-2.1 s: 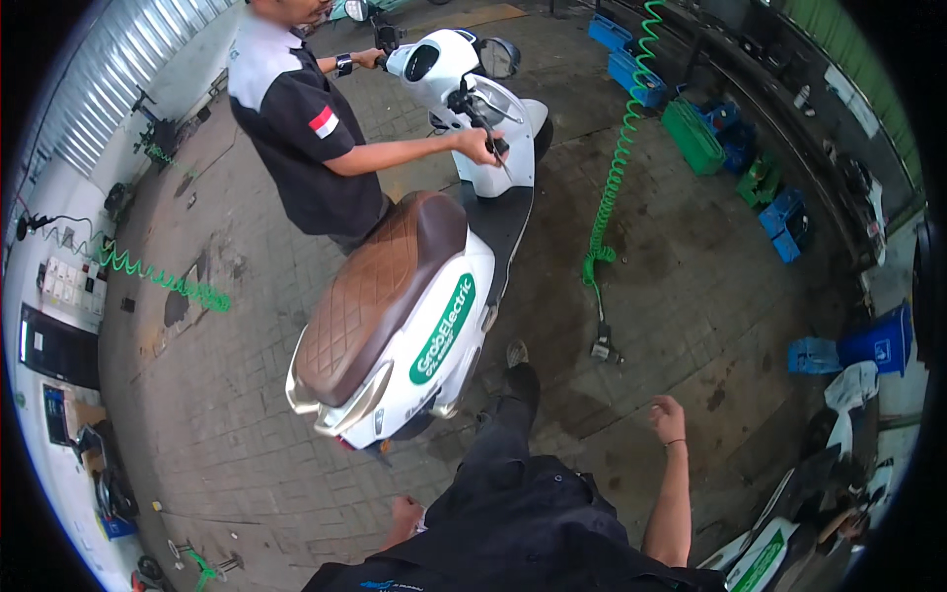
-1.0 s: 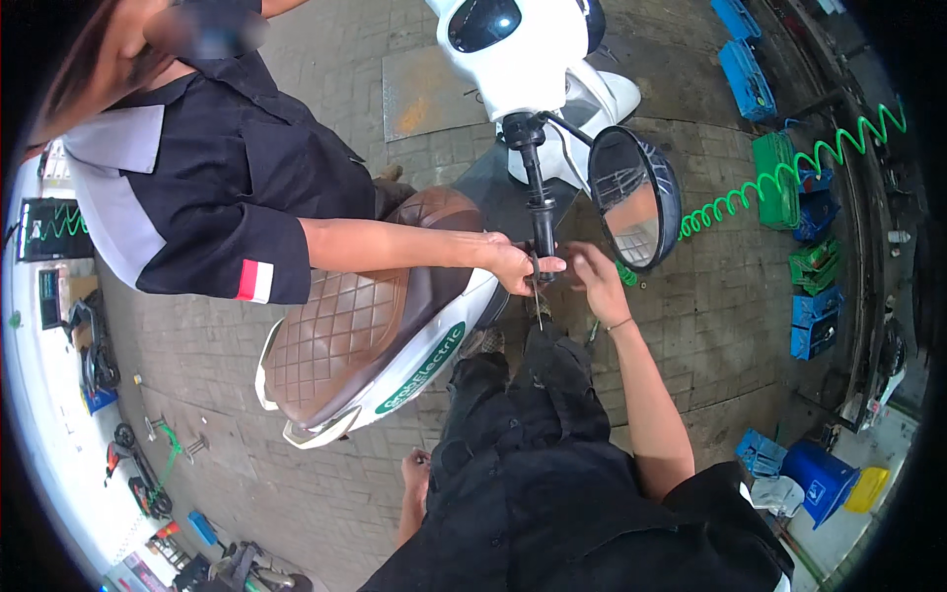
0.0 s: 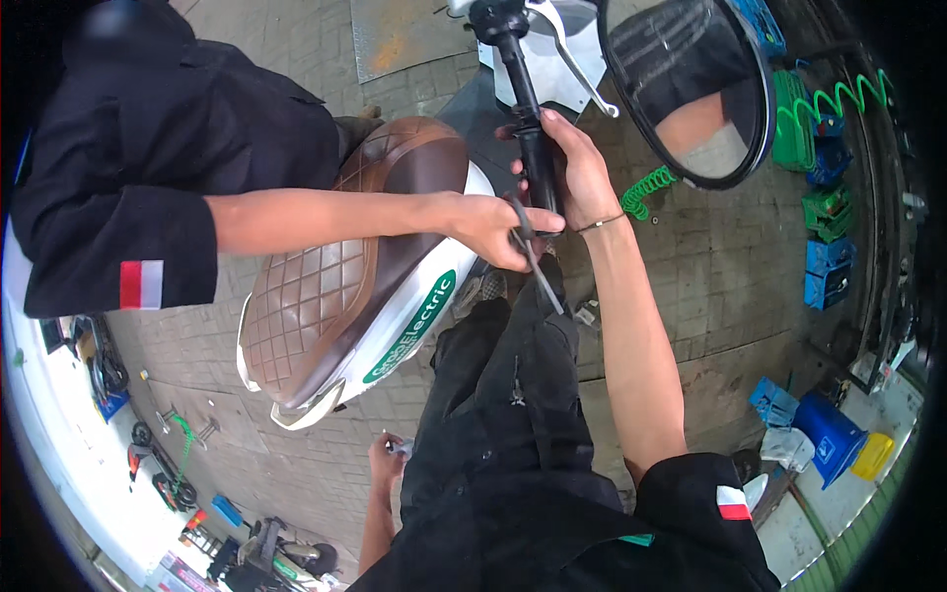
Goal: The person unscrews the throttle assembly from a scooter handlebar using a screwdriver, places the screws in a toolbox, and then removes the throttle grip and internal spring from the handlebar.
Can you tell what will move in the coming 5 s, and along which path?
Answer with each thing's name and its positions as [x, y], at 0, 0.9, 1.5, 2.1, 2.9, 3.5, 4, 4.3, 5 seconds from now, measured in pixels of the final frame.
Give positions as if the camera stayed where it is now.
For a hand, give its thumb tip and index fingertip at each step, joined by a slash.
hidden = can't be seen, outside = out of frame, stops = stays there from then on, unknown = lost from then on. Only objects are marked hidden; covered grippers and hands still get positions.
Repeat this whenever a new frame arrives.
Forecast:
black throttle grip: [539, 166] [556, 243] [554, 232] [564, 218] [537, 225] [540, 190] [547, 170] [537, 123] [521, 70]
white paper slips: [404, 448] [368, 439] [375, 436] [375, 430] [382, 429] [388, 427] [415, 434] [423, 443] [416, 437]
small black and metal tool: hidden hidden hidden hidden [371, 415] [389, 418] [413, 421] [421, 433] [408, 428]
left hand: [400, 454]/[397, 444] [363, 435]/[363, 423] [372, 436]/[371, 425] [372, 429]/[371, 416] [379, 425]/[377, 412] [387, 425]/[385, 413] [412, 429]/[408, 418] [420, 436]/[416, 427] [410, 428]/[407, 417]
right hand: [550, 109]/[518, 117] [562, 154]/[522, 163] [579, 182]/[546, 169] [579, 239]/[556, 183] [573, 187]/[547, 170] [527, 130]/[542, 133] [513, 118]/[529, 114] [514, 86]/[528, 85] [503, 79]/[531, 82]

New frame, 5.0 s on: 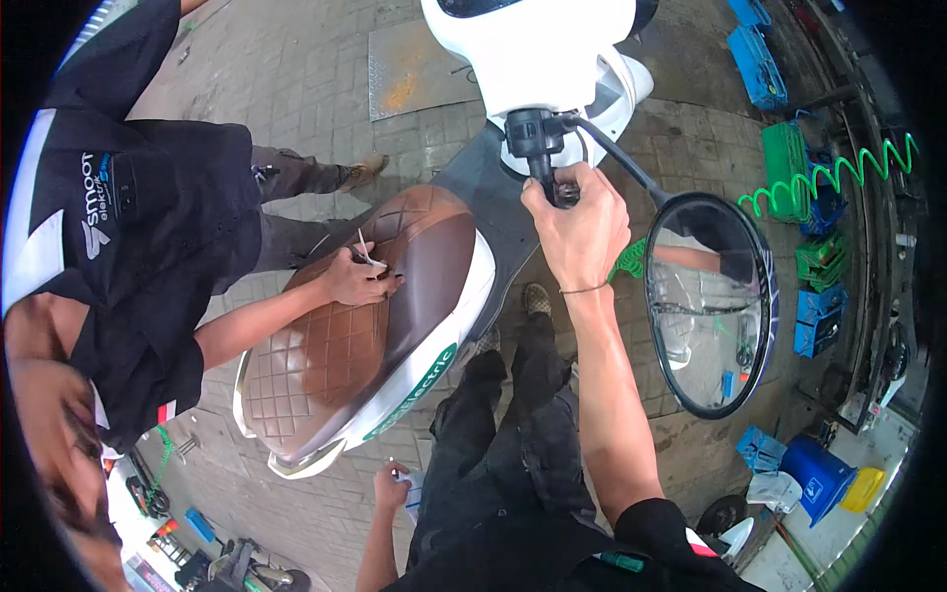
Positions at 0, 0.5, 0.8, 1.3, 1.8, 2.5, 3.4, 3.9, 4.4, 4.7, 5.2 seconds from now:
black throttle grip: [565, 197] [581, 289] [625, 455] [756, 423] [841, 374] [879, 243] [882, 141] [872, 139] [832, 71] [815, 43] [800, 2]
white paper slips: [413, 493] [399, 486] [481, 401] [728, 395] [821, 372] [874, 214] [877, 123] [870, 114] stops
small black and metal tool: [400, 475] [501, 440] [580, 403] [709, 321] [802, 315] [849, 182] [872, 113] stops
left hand: [407, 483]/[404, 473] [391, 470]/[390, 459] [472, 403]/[483, 391] [743, 395]/[759, 343] [834, 361]/[841, 330] [883, 183]/[880, 184] [859, 88]/[860, 82] [810, 66]/[809, 64] [835, 75]/[831, 75] [813, 41]/[811, 41] outside
right hand: [539, 185]/[565, 188] [551, 282]/[570, 296] [614, 417]/[615, 407] [749, 417]/[761, 398] [838, 377]/[838, 362] [882, 224]/[879, 228] [883, 130]/[881, 132] [880, 139]/[879, 144] [853, 98]/[854, 107] [801, 36]/[794, 40] outside

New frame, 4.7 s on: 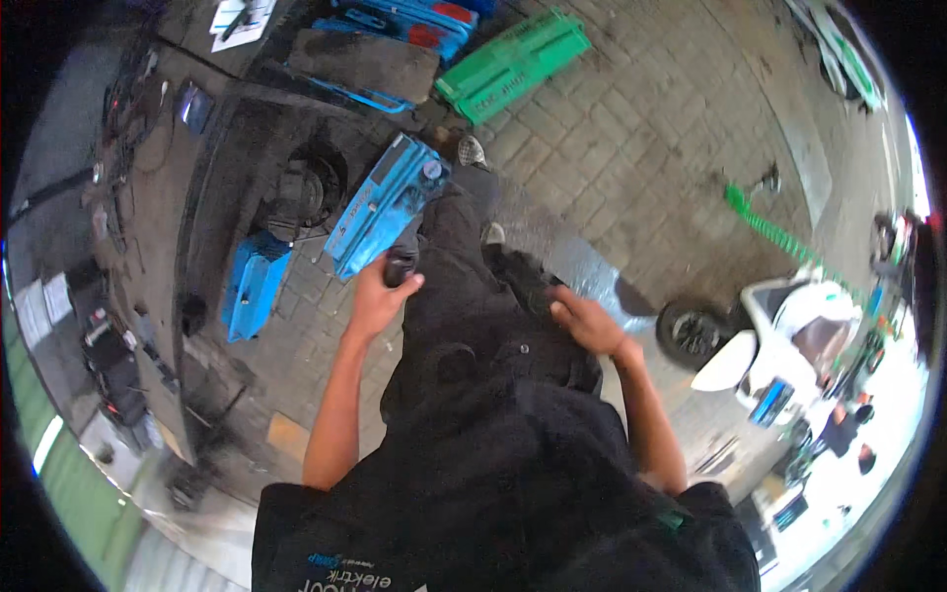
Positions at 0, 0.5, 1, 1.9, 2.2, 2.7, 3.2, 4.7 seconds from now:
black throttle grip: [398, 266] [446, 401] [347, 434] [356, 320] [377, 303] [378, 274] [399, 265] [380, 262]
keys on a carabiner: hidden hidden hidden [396, 306] [423, 305] [397, 251] hidden [387, 197]
left hand: [425, 280]/[409, 272] [448, 428]/[455, 410] [358, 455]/[354, 443] [378, 319]/[379, 297] [395, 307]/[392, 303] [387, 271]/[384, 269] [404, 263]/[403, 268] [386, 255]/[387, 260]
right hand: [550, 318]/[544, 306] [487, 421]/[462, 402] [414, 414]/[404, 404] [404, 317]/[395, 304] [407, 312]/[410, 303] [403, 242]/[404, 244] [370, 193]/[375, 185] [371, 203]/[375, 200]

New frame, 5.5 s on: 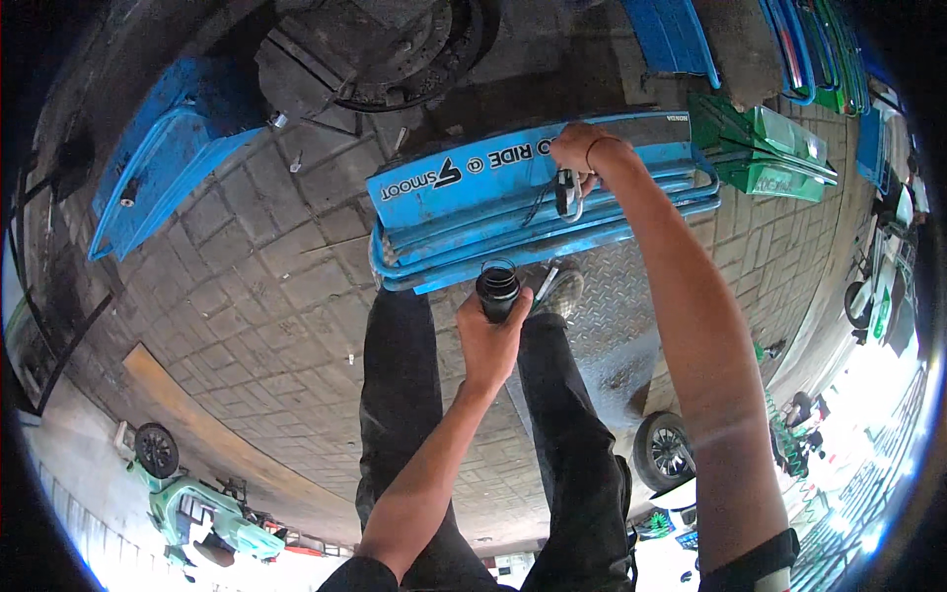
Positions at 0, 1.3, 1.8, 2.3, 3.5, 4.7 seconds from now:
black throttle grip: [497, 292] [501, 291] [510, 322] [504, 317] [521, 305] [502, 270]
keys on a carabiner: [568, 195] [582, 208] [574, 147] [574, 147] [572, 158] [583, 190]
left hand: [526, 294]/[516, 302] [507, 295]/[489, 278] [518, 335]/[498, 297] [510, 331]/[492, 303] [530, 314]/[512, 293] [507, 277]/[492, 255]
right hand: [555, 162]/[564, 172] [557, 182]/[569, 179] [601, 165]/[578, 148] [609, 162]/[606, 161] [561, 184]/[576, 177] [585, 184]/[566, 172]

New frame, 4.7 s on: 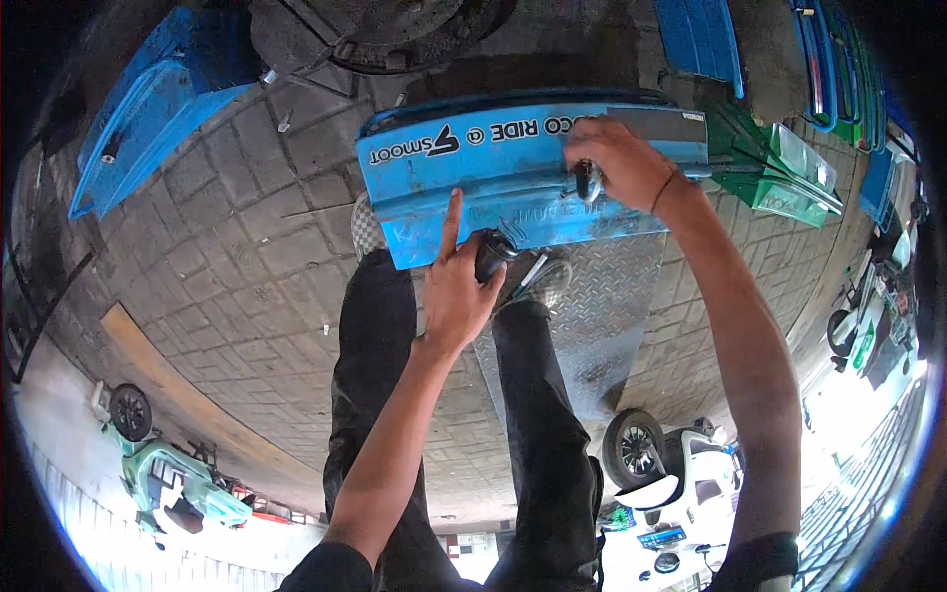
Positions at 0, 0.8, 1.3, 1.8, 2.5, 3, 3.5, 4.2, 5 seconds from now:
black throttle grip: [491, 255] [516, 201] [532, 216] [527, 204] [519, 187] [512, 174] [514, 177] [610, 280] [564, 250]
keys on a carabiner: [587, 181] [529, 139] [567, 164] [564, 132] [557, 129] [541, 104] [516, 67] [538, 53] [538, 53]
blue Coco Ride toolbox: [530, 178] [530, 178] [530, 178] [530, 178] [530, 178] [543, 168] [531, 164] [532, 150] [532, 150]
left hand: [496, 263]/[483, 238] [499, 209]/[505, 180] [505, 211]/[514, 198] [500, 199]/[506, 186] [497, 194]/[515, 165] [498, 185]/[512, 154] [519, 187]/[513, 158] [573, 164]/[586, 104] [498, 168]/[517, 126]
right hand: [590, 175]/[571, 159] [551, 169]/[551, 152] [567, 176]/[576, 162] [561, 149]/[569, 135] [562, 151]/[571, 138] [556, 135]/[563, 122] [551, 129]/[563, 107] [594, 289]/[600, 261] [598, 193]/[597, 165]

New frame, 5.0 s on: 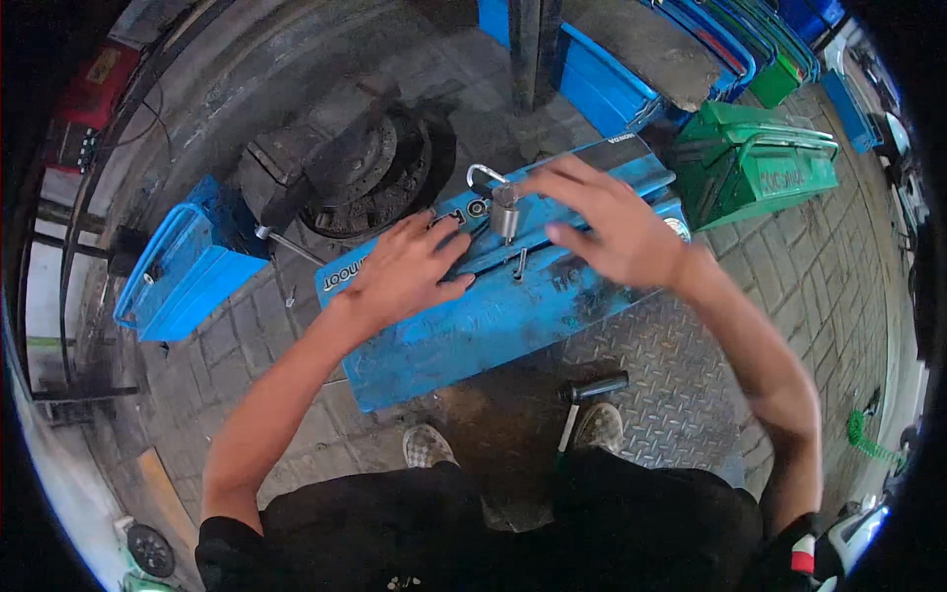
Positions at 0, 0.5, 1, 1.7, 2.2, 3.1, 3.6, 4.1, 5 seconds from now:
keys on a carabiner: [487, 182] [487, 182] [487, 182] [487, 182] [502, 165] [585, 268] [590, 264] [604, 183] [607, 276]
blue Coco Ride toolbox: [503, 274] [535, 273] [519, 259] [503, 267] [509, 273] stops
silver padlock: [505, 219] [505, 219] [505, 219] [505, 219] [494, 217] [535, 260] [547, 252] [541, 242] [554, 247]
left hand: [463, 285]/[465, 233] [397, 313]/[369, 238] [526, 194]/[508, 174] [490, 302]/[455, 194] [512, 280]/[465, 193] [520, 285]/[476, 206] [518, 285]/[482, 213] stops
right hand: [555, 249]/[532, 213] [672, 141]/[669, 112] [695, 232]/[691, 217] [678, 222]/[684, 202] [492, 227]/[472, 188] [533, 276]/[546, 248] [545, 231]/[561, 235] [573, 254]/[559, 222] [545, 267]/[557, 247]

